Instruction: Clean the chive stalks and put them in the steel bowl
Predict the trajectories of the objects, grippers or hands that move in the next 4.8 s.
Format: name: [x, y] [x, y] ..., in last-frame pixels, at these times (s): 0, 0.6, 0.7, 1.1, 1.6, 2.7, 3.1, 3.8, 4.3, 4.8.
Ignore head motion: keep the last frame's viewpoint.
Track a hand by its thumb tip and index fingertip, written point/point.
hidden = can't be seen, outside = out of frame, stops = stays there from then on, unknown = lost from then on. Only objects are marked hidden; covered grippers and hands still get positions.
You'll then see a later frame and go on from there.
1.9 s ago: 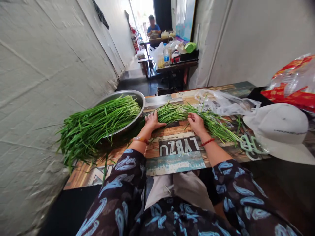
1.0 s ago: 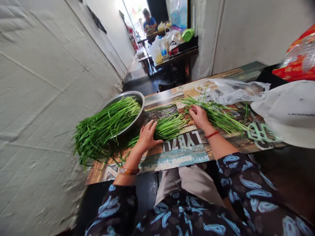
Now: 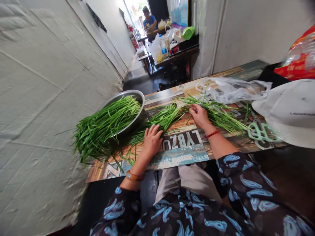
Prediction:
pile of chive stalks: [160, 122] [157, 124] [157, 122] [157, 119] [154, 119] stops
small bunch of chive stalks: hidden hidden hidden hidden [167, 123] [169, 123] [171, 121] [171, 127] [173, 125] [174, 126]
left hand: [161, 139]/[163, 132] [164, 141]/[164, 130] [164, 138]/[163, 128] [162, 132]/[162, 124] [165, 124]/[168, 121] [172, 119]/[173, 124] [172, 119]/[172, 124] [167, 116]/[171, 120] [172, 120]/[175, 126] [176, 124]/[174, 126]
right hand: [190, 110]/[189, 106] [190, 110]/[190, 106] [190, 110]/[190, 106] [189, 111]/[187, 108] [186, 118]/[184, 117] [175, 110]/[175, 111] [184, 101]/[185, 103] [175, 112]/[176, 114] stops

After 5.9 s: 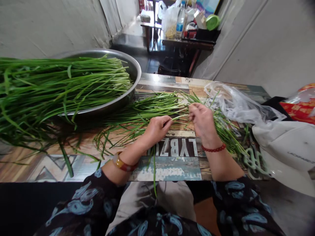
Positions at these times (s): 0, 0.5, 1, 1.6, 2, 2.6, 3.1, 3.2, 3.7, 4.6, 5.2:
small bunch of chive stalks: [166, 123] [166, 122] [165, 122] [167, 122] [156, 121] [165, 125] [166, 122] [165, 122] [166, 122] [165, 121] [164, 120]
left hand: [171, 121]/[171, 128] [171, 121]/[171, 127] [172, 121]/[172, 128] [174, 120]/[174, 125] [167, 112]/[167, 114] [177, 127]/[171, 132] [175, 123]/[170, 131] stops
right hand: [189, 107]/[190, 109] [177, 116]/[178, 119] [199, 102]/[196, 108] [182, 111]/[180, 117] [178, 127]/[180, 128] [172, 123]/[174, 126] [188, 108]/[186, 114] [179, 115]/[180, 118] [196, 103]/[194, 113] [174, 122]/[173, 123] [190, 106]/[188, 108]

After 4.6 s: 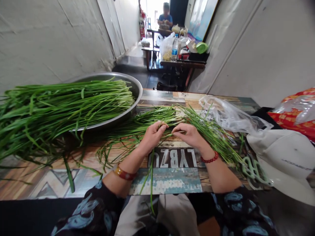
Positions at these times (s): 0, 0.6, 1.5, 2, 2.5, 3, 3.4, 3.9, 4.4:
small bunch of chive stalks: [165, 133] [164, 133] [165, 135] [159, 131] [156, 130] [162, 132] [155, 128] [158, 127] [165, 131]
right hand: [174, 134]/[173, 135] [188, 119]/[186, 120] [173, 131]/[173, 133] [190, 119]/[190, 124] [180, 129]/[179, 130] [185, 122]/[184, 122] [182, 126]/[180, 127] [179, 125]/[176, 126] [184, 121]/[183, 124]

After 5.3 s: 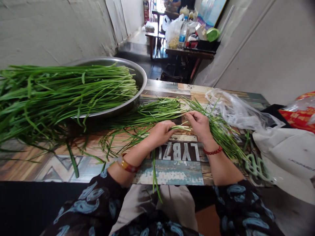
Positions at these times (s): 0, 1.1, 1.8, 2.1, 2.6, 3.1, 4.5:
small bunch of chive stalks: [170, 129] [172, 132] [156, 116] [167, 123] [167, 122] [168, 122] [162, 119]
left hand: [178, 130]/[176, 133] [181, 133]/[177, 136] [164, 109]/[166, 113] [177, 122]/[174, 131] [177, 122]/[174, 130] [177, 122]/[174, 130] [171, 118]/[171, 122]
right hand: [185, 116]/[183, 117] [190, 112]/[188, 112] [188, 116]/[185, 119] [188, 116]/[186, 121] [182, 119]/[182, 121] [200, 109]/[198, 109] [194, 112]/[192, 111]

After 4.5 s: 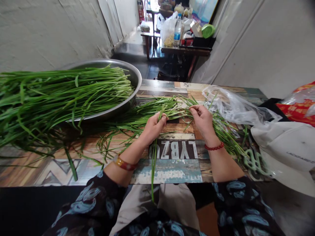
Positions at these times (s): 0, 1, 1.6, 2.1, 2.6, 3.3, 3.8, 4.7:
small bunch of chive stalks: [159, 119] [162, 122] [163, 122] [159, 118] [161, 119] [154, 118] [164, 122] [165, 122]
left hand: [167, 117]/[167, 121] [169, 125]/[165, 129] [171, 124]/[163, 129] [167, 117]/[168, 119] [169, 120]/[164, 126] [164, 111]/[166, 114] [172, 121]/[166, 128] [175, 122]/[167, 130]
right hand: [191, 110]/[189, 109] [183, 112]/[184, 117] [181, 117]/[178, 114] [180, 118]/[179, 120] [189, 109]/[186, 108] [176, 119]/[179, 108] [187, 113]/[191, 100] [179, 119]/[173, 119]

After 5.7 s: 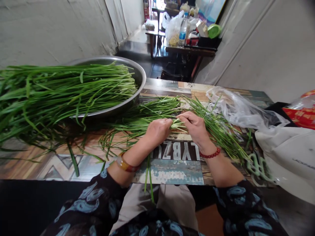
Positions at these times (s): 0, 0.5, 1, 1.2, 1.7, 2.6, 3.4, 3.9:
small bunch of chive stalks: [168, 125] [168, 124] [167, 119] [167, 119] [168, 121] [168, 122] [166, 121] [162, 118]
left hand: [167, 127]/[168, 128] [172, 125]/[169, 129] [173, 122]/[172, 115] [174, 122]/[173, 112] [176, 123]/[171, 131] [175, 125]/[171, 130] [164, 124]/[166, 124] [166, 117]/[164, 120]
right hand: [180, 117]/[177, 119] [207, 105]/[205, 108] [172, 125]/[173, 123] [171, 127]/[172, 122] [184, 114]/[186, 112] [180, 119]/[179, 111] [184, 119]/[176, 106] [178, 127]/[177, 126]

